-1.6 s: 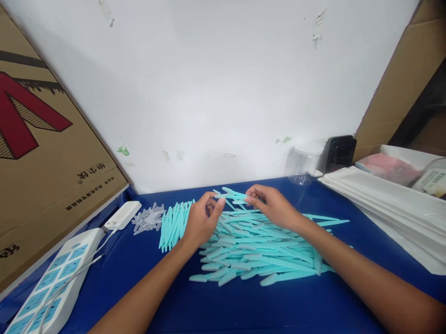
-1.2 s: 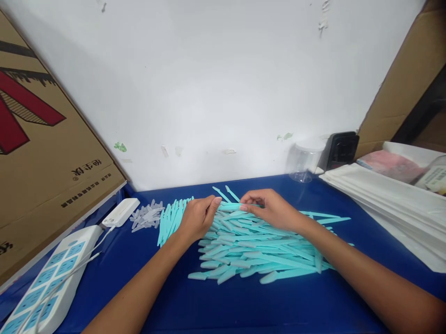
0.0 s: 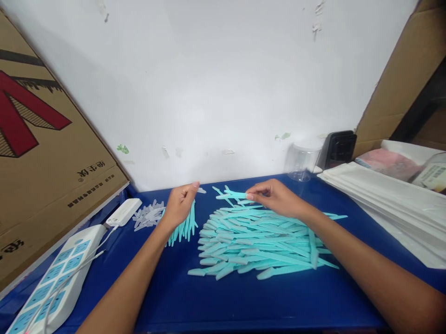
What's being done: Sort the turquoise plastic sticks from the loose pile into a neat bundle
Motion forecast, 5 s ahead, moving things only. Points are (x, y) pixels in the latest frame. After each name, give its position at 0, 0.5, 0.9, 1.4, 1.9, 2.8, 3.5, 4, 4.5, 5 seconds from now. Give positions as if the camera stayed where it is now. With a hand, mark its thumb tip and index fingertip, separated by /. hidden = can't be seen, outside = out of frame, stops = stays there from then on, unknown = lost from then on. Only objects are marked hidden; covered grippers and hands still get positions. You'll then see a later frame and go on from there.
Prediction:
small bunch of turquoise sticks: (236, 196) (232, 200) (232, 200) (242, 188) (241, 191) (232, 200) (224, 202) (223, 201) (221, 202) (218, 206)
clear plastic cap: (201, 190) (199, 190) (198, 190) (197, 190) (161, 196) hidden hidden hidden hidden hidden
left hand: (199, 185)/(187, 202) (216, 199)/(214, 215) (217, 199)/(210, 217) (194, 185)/(191, 201) (163, 193)/(157, 205) (210, 196)/(209, 187) (221, 200)/(221, 213) (217, 195)/(219, 207) (221, 199)/(222, 211) (216, 196)/(217, 209)
right hand: (246, 198)/(243, 201) (242, 201)/(240, 205) (241, 201)/(239, 206) (250, 191)/(249, 196) (249, 193)/(249, 197) (240, 202)/(239, 203) (230, 208)/(236, 218) (232, 203)/(238, 215) (227, 213)/(232, 216) (229, 214)/(237, 225)

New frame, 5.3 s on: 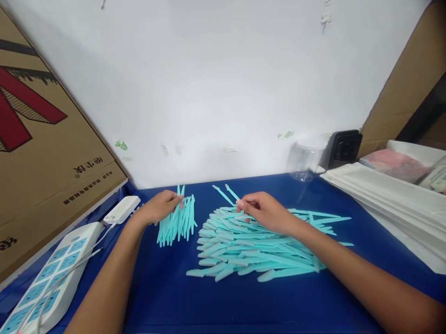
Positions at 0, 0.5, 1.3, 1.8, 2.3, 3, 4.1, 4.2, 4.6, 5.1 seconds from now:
small bunch of turquoise sticks: (179, 203) (176, 213) hidden hidden hidden hidden hidden hidden hidden hidden
turquoise plastic stick: hidden hidden (244, 207) (242, 211) (246, 205) (244, 199) (181, 201) (174, 204) (174, 217) hidden
clear plastic cap: hidden hidden hidden (228, 210) (213, 200) hidden hidden hidden hidden hidden
left hand: (188, 198)/(181, 210) (184, 207)/(173, 217) (181, 205)/(172, 209) (229, 211)/(224, 219) (210, 201)/(204, 212) (173, 193)/(166, 197) (177, 174)/(180, 184) (180, 179)/(180, 188) (187, 193)/(179, 204) (186, 192)/(179, 195)
right hand: (236, 202)/(242, 217) (238, 202)/(249, 219) (239, 206)/(240, 212) (235, 212)/(236, 217) (239, 204)/(243, 210) (242, 197)/(245, 203) (244, 197)/(250, 208) (245, 199)/(251, 208) (244, 217)/(245, 209) (242, 223)/(246, 218)

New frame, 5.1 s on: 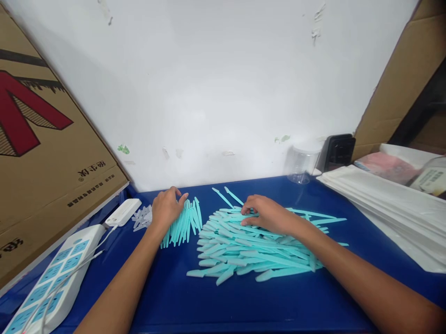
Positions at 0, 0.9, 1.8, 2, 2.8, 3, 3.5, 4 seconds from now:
small bunch of turquoise sticks: hidden (232, 208) (229, 205) (230, 205) (241, 193) (238, 194) (225, 200) (204, 197)
left hand: (186, 194)/(180, 197) (222, 208)/(220, 217) (216, 202)/(202, 214) (215, 202)/(203, 215) (160, 205)/(145, 215) (163, 194)/(154, 203) (228, 203)/(229, 216) (204, 192)/(203, 204)
right hand: (241, 224)/(245, 220) (235, 213)/(243, 219) (237, 204)/(245, 218) (239, 203)/(246, 217) (249, 193)/(253, 203) (247, 194)/(251, 205) (236, 203)/(241, 218) (236, 205)/(246, 220)

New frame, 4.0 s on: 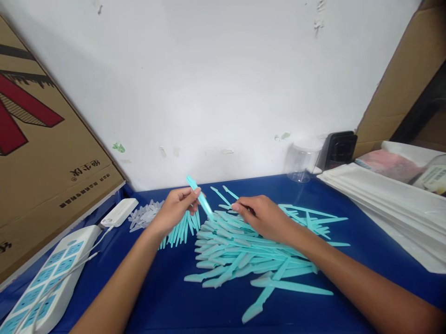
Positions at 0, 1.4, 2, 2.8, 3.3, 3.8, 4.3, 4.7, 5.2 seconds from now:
turquoise plastic stick: hidden hidden (232, 209) (240, 194) (234, 200) (225, 204) (192, 211) (188, 218) hidden
left hand: (201, 192)/(200, 204) (204, 198)/(198, 203) (221, 208)/(217, 214) (152, 207)/(150, 207) (214, 203)/(215, 196) (216, 196)/(218, 207) (192, 190)/(190, 200) (190, 199)/(184, 207) (191, 198)/(184, 202)
right hand: (234, 205)/(244, 220) (242, 200)/(233, 201) (234, 210)/(234, 216) (246, 196)/(246, 201) (239, 203)/(232, 200) (235, 211)/(221, 200) (232, 222)/(222, 204) (238, 213)/(232, 212) (243, 211)/(241, 203)

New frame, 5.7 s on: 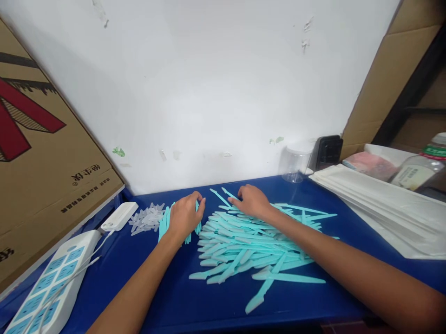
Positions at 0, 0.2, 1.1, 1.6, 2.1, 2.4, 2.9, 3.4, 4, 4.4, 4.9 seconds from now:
pair of turquoise plastic sticks: (226, 197) (221, 195) (229, 204) (234, 202) (231, 206) (232, 207) (233, 209) (235, 208) (235, 211) (237, 203) (238, 204)
clear plastic caps: hidden hidden hidden hidden hidden hidden hidden (214, 202) (223, 204) (191, 191) hidden
left hand: (204, 200)/(201, 202) (201, 199)/(198, 201) (212, 200)/(215, 203) (220, 203)/(221, 213) (221, 202)/(220, 214) (221, 204)/(220, 214) (220, 204)/(208, 218) (211, 198)/(208, 209) (220, 204)/(217, 214) (189, 190)/(184, 198) (152, 209)/(140, 216)
right hand: (230, 200)/(240, 198) (225, 200)/(233, 200) (241, 205)/(246, 209) (242, 199)/(235, 198) (236, 208)/(233, 209) (235, 214)/(241, 221) (238, 216)/(243, 224) (240, 215)/(246, 222) (237, 217)/(243, 225) (239, 208)/(243, 215) (239, 209)/(244, 215)

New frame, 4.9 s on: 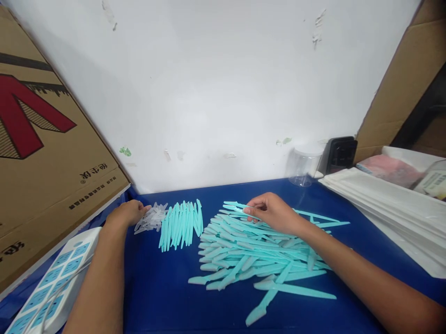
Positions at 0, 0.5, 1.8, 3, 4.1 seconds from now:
pair of turquoise plastic sticks: (240, 208) (239, 200) (184, 210) (181, 220) hidden
left hand: (154, 208)/(143, 215) (224, 205)/(226, 208) (186, 204)/(185, 211) (186, 213)/(180, 210) (220, 207)/(218, 217)
right hand: (241, 212)/(247, 219) (243, 202)/(242, 214) (239, 212)/(239, 222) (247, 216)/(247, 215) (248, 207)/(250, 211)

